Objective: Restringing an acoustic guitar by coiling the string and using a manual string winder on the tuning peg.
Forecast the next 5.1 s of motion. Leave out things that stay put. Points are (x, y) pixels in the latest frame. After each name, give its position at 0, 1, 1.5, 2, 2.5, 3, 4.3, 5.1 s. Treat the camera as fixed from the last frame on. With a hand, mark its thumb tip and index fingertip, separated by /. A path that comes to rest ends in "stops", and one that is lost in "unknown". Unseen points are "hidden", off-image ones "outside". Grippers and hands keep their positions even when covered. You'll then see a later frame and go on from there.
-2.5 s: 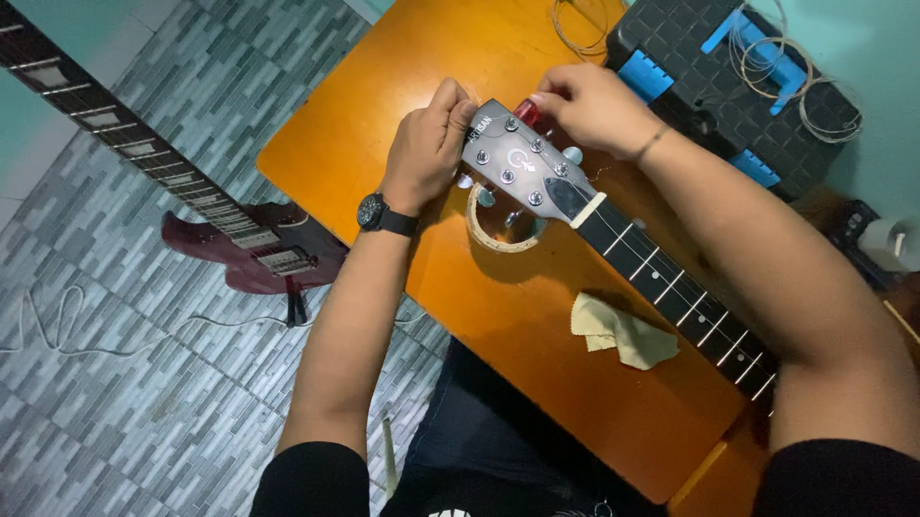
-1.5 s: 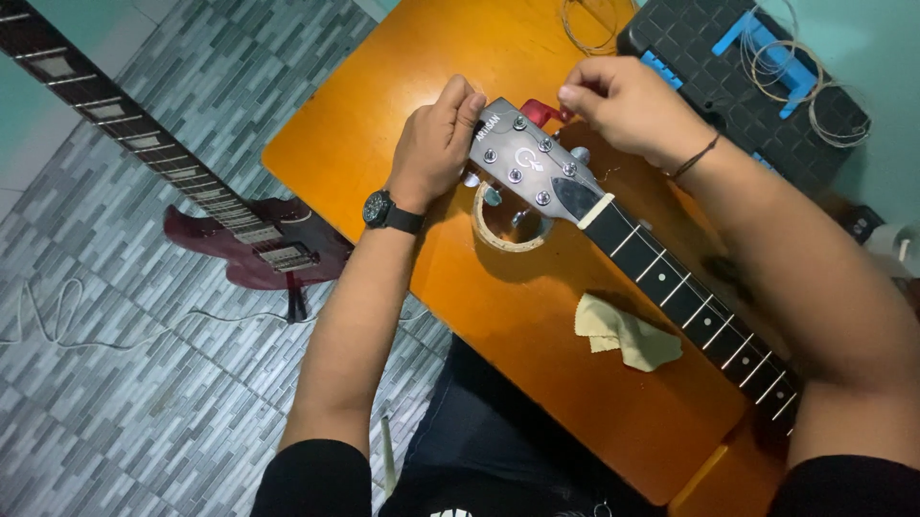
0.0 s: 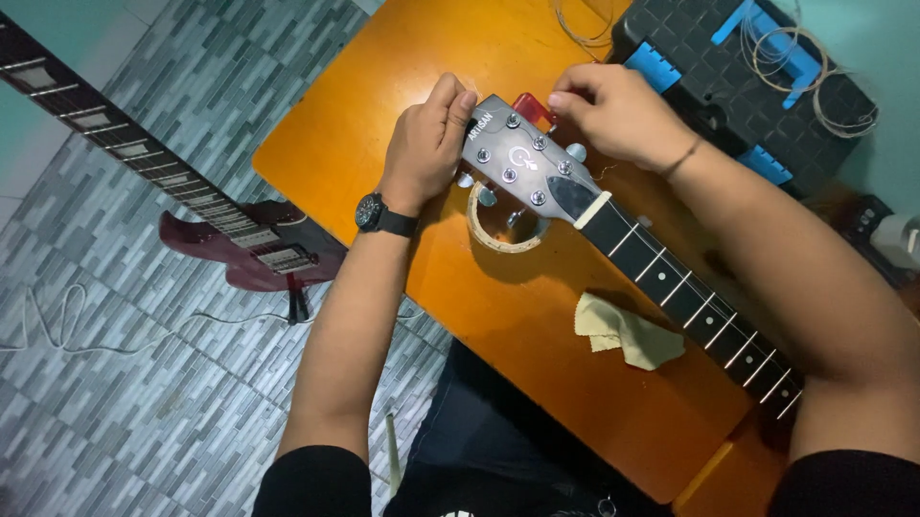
red manual string winder: (536, 111) (548, 69) (590, 96) (566, 117) (570, 111) (573, 110) (582, 110) (572, 109)
left hand: (470, 96)/(461, 118) (465, 92)/(457, 113) (454, 86)/(454, 101) (472, 79)/(460, 88) (479, 80)/(474, 91) (522, 75)/(508, 82) (588, 2)/(584, 6) (480, 52)/(465, 95)
right hand: (550, 97)/(551, 106) (553, 30)/(556, 46) (600, 75)/(601, 88) (570, 85)/(571, 98) (565, 110)/(564, 95) (565, 117)/(564, 101) (569, 128)/(568, 103) (566, 101)/(561, 90)

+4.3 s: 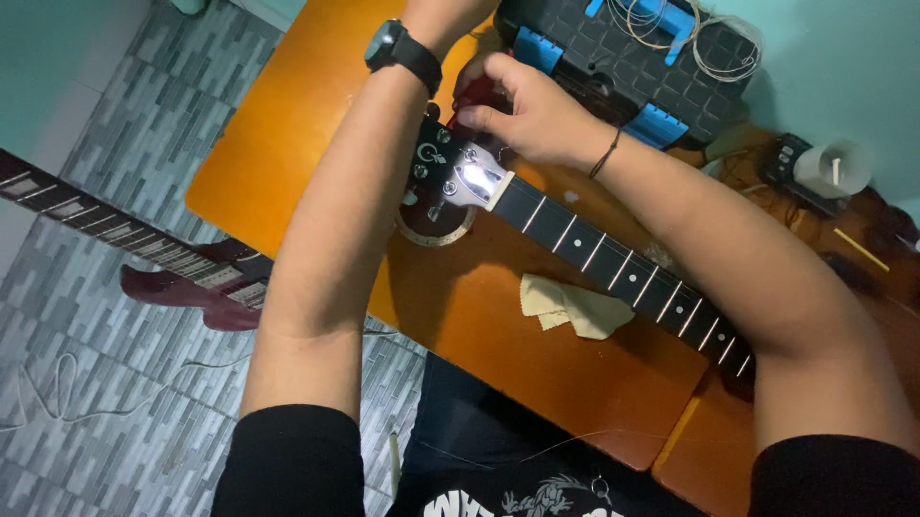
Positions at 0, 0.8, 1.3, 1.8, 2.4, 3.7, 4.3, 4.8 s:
red manual string winder: (471, 98) (462, 98) (462, 114) (469, 124) (463, 112) (465, 118) (457, 113) (467, 120)
left hand: outside/(442, 0) (365, 60)/(369, 103) (378, 100)/(365, 135) stops
right hand: (462, 116)/(458, 93) (454, 92)/(448, 82) (446, 100)/(444, 105) (485, 114)/(481, 127) (470, 91)/(466, 104) (453, 100)/(451, 108) (448, 78)/(447, 89) (485, 98)/(481, 107)

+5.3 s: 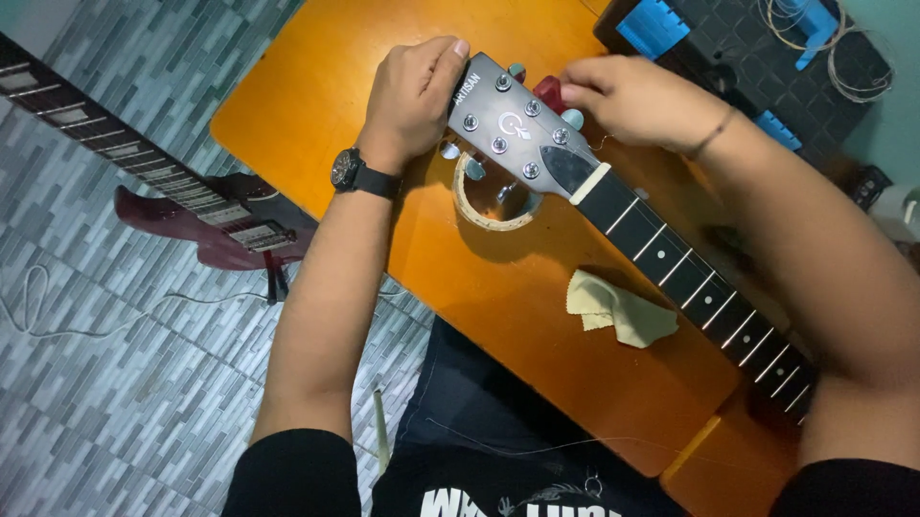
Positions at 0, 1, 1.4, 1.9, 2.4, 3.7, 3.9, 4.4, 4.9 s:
red manual string winder: (551, 93) (560, 94) (564, 95) (552, 91) (544, 84) (550, 76) (556, 88) (550, 74) (564, 93)
right hand: (559, 92)/(573, 110) (589, 79)/(581, 85) (593, 80)/(583, 87) (560, 83)/(554, 92) (540, 45)/(534, 52) (553, 33)/(546, 44) (544, 68)/(544, 88) (551, 31)/(546, 44) (591, 82)/(589, 89)

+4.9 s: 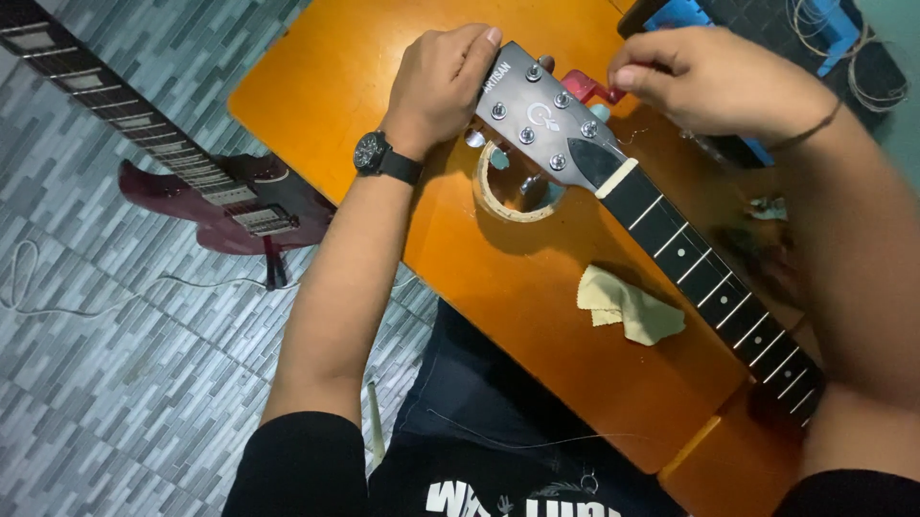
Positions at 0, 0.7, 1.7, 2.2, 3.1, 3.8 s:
red manual string winder: (589, 88) (591, 87) (565, 79) (588, 84) (637, 97) (609, 97)
right hand: (618, 78)/(614, 86) (622, 78)/(617, 75) (561, 36)/(557, 41) (615, 65)/(609, 63) (664, 63)/(648, 67) (607, 59)/(598, 66)

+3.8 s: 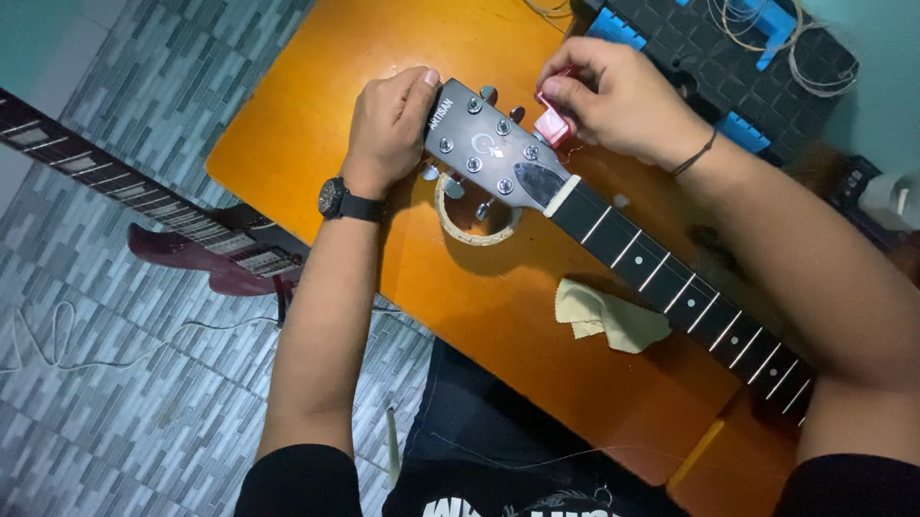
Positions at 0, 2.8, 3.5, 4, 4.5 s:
red manual string winder: (553, 118) (565, 130) (553, 112) (564, 134) (559, 121)
left hand: (433, 72)/(417, 115) (425, 79)/(422, 97) (431, 72)/(414, 110) (430, 72)/(416, 111) unknown
right hand: (545, 84)/(538, 91) (583, 112)/(584, 126) (565, 77)/(560, 96) (585, 136)/(588, 160) (562, 132)/(560, 147)

